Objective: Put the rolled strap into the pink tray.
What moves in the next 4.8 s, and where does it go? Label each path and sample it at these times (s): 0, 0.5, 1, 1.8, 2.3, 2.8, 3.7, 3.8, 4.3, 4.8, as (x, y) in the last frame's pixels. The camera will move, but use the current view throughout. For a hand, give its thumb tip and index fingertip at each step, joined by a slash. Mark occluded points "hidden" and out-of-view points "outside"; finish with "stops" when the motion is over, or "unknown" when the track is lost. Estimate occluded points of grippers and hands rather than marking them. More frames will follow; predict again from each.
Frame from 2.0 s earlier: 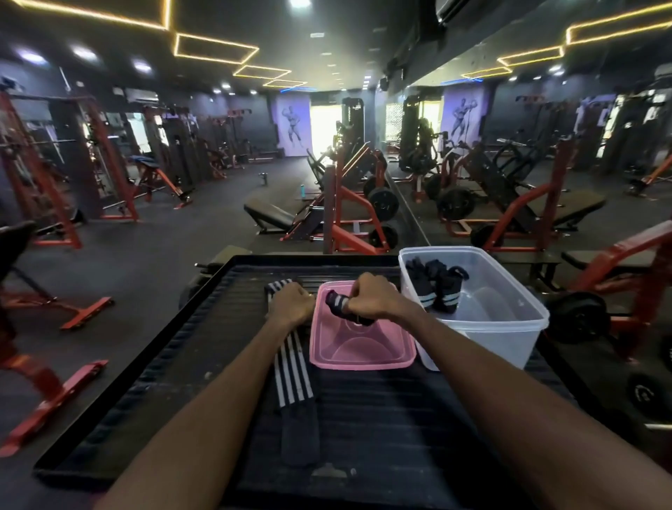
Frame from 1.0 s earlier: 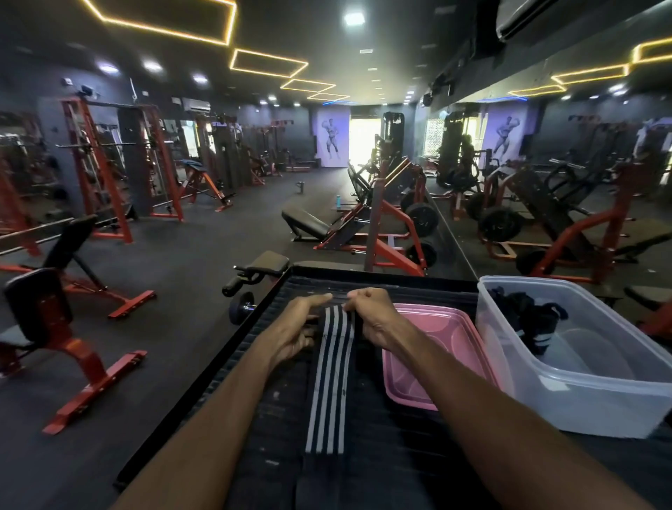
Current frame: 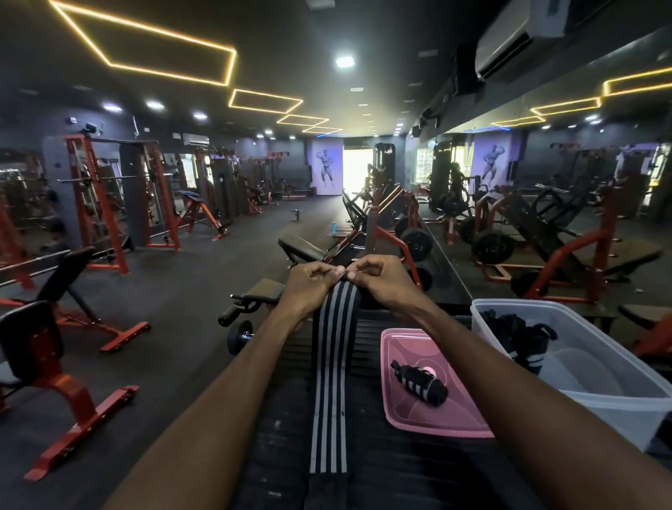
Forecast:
black wrist strap with grey stripes: (333, 373) (347, 364) (352, 358) (353, 353) (351, 353) (354, 355) (353, 358) (351, 359) (350, 357) (351, 351)
left hand: (341, 269)/(341, 271) (346, 262)/(347, 262) (355, 255)/(355, 253) (353, 255)/(356, 238) (350, 244)/(355, 248) (344, 268)/(347, 258) (343, 278)/(344, 262) (342, 277)/(345, 264) (340, 277)/(342, 261) (338, 266)/(345, 260)
right hand: (348, 279)/(347, 275) (356, 265)/(353, 266) (365, 256)/(369, 253) (368, 255)/(364, 252) (367, 256)/(360, 246) (383, 254)/(375, 249) (360, 272)/(350, 266) (360, 271)/(351, 265) (354, 268)/(351, 266) (357, 269)/(352, 259)

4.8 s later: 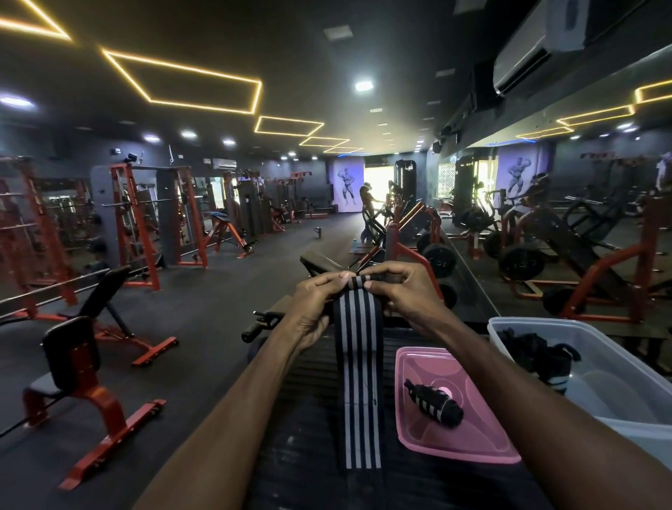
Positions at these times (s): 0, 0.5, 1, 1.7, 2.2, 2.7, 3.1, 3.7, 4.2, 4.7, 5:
black wrist strap with grey stripes: (360, 368) (388, 363) (373, 361) (377, 365) (377, 363) (373, 358) (361, 353) (376, 344) (370, 333) (366, 319) (370, 300)
left hand: (348, 284)/(354, 278) (356, 286)/(360, 282) (357, 294)/(362, 278) (358, 283)/(362, 288) (361, 290)/(362, 286) (356, 291)/(362, 287) (356, 295)/(359, 292) (359, 307)/(364, 291) (361, 305)/(364, 288) (363, 313)/(363, 289) (361, 298)/(366, 297)
right hand: (366, 286)/(361, 277) (370, 288)/(365, 278) (368, 285)/(365, 283) (371, 298)/(366, 283) (370, 292)/(367, 282) (371, 294)/(365, 283) (369, 299)/(365, 287) (374, 302)/(371, 287) (377, 308)/(370, 287) (374, 301)/(366, 290) (377, 311)/(366, 288)

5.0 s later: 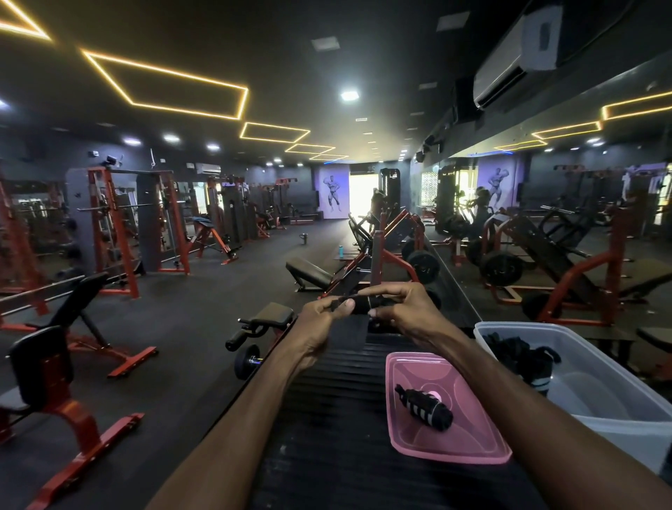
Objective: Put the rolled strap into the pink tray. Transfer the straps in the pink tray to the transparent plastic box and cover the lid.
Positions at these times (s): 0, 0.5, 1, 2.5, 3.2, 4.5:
black wrist strap with grey stripes: (362, 306) (360, 304) (365, 308) (410, 321) (497, 323) (520, 386)
left hand: (353, 305)/(358, 303) (359, 308)/(359, 294) (369, 317)/(367, 298) (411, 333)/(417, 311) (428, 350)/(422, 372) (450, 393)/(410, 369)
right hand: (369, 318)/(359, 295) (370, 304)/(362, 290) (374, 298)/(367, 299) (415, 330)/(414, 321) (486, 320)/(492, 319) (521, 391)/(519, 381)

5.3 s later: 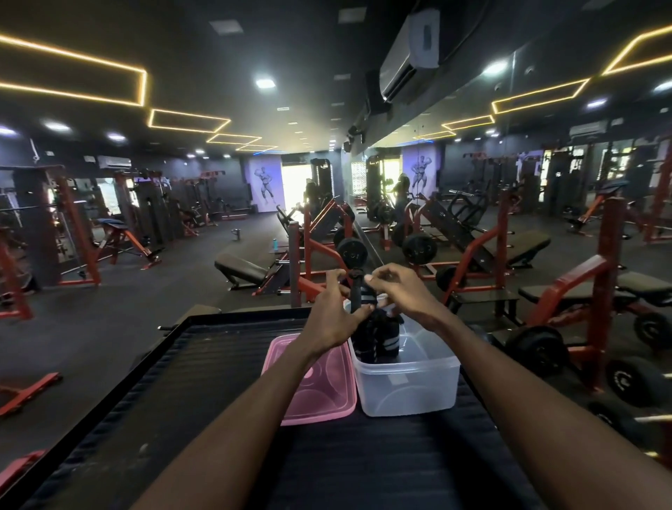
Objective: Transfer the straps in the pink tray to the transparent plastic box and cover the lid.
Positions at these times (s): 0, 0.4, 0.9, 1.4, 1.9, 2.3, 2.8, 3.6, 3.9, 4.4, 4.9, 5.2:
black wrist strap with grey stripes: (363, 299) (379, 319) (374, 345) (385, 353) (385, 353) (385, 353) hidden hidden hidden hidden hidden hidden
pink plastic lid (tray): (311, 379) (311, 379) (311, 379) (311, 379) (300, 377) (285, 376) (293, 274) (388, 295) (389, 320) (391, 330) stops
left hand: (374, 308)/(350, 270) (372, 326)/(357, 303) (357, 347)/(356, 344) (357, 343)/(354, 339) (345, 400)/(343, 399) (333, 401)/(316, 384) (293, 287)/(285, 288) (342, 292)/(334, 304) (344, 334)/(340, 340) (351, 344)/(343, 345) (353, 344)/(346, 343) (352, 345)/(345, 337)
right hand: (367, 283)/(370, 281) (388, 323)/(394, 310) (387, 350)/(383, 335) (386, 330)/(395, 329) (370, 313)/(376, 323) (346, 319)/(352, 330) (332, 302)/(336, 313) (427, 300)/(438, 303) (430, 315)/(444, 319) (434, 330)/(445, 327) stops

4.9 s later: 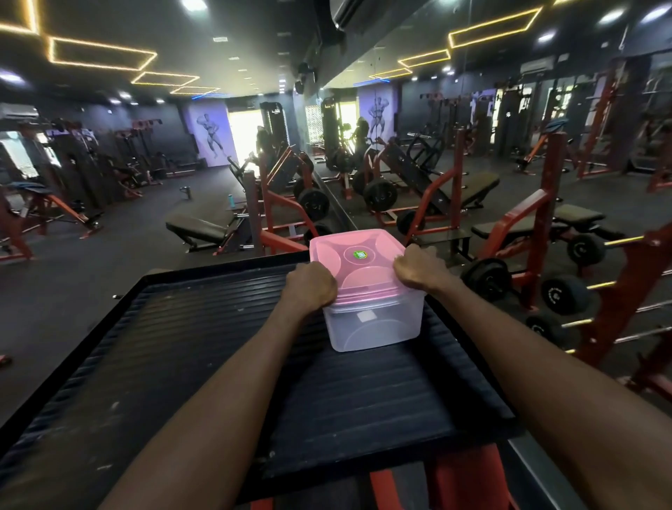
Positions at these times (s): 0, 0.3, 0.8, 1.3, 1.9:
left hand: (323, 280)/(317, 281) (323, 281)/(315, 275) (318, 285)/(312, 280) (323, 285)/(314, 285) (323, 288)/(315, 296)

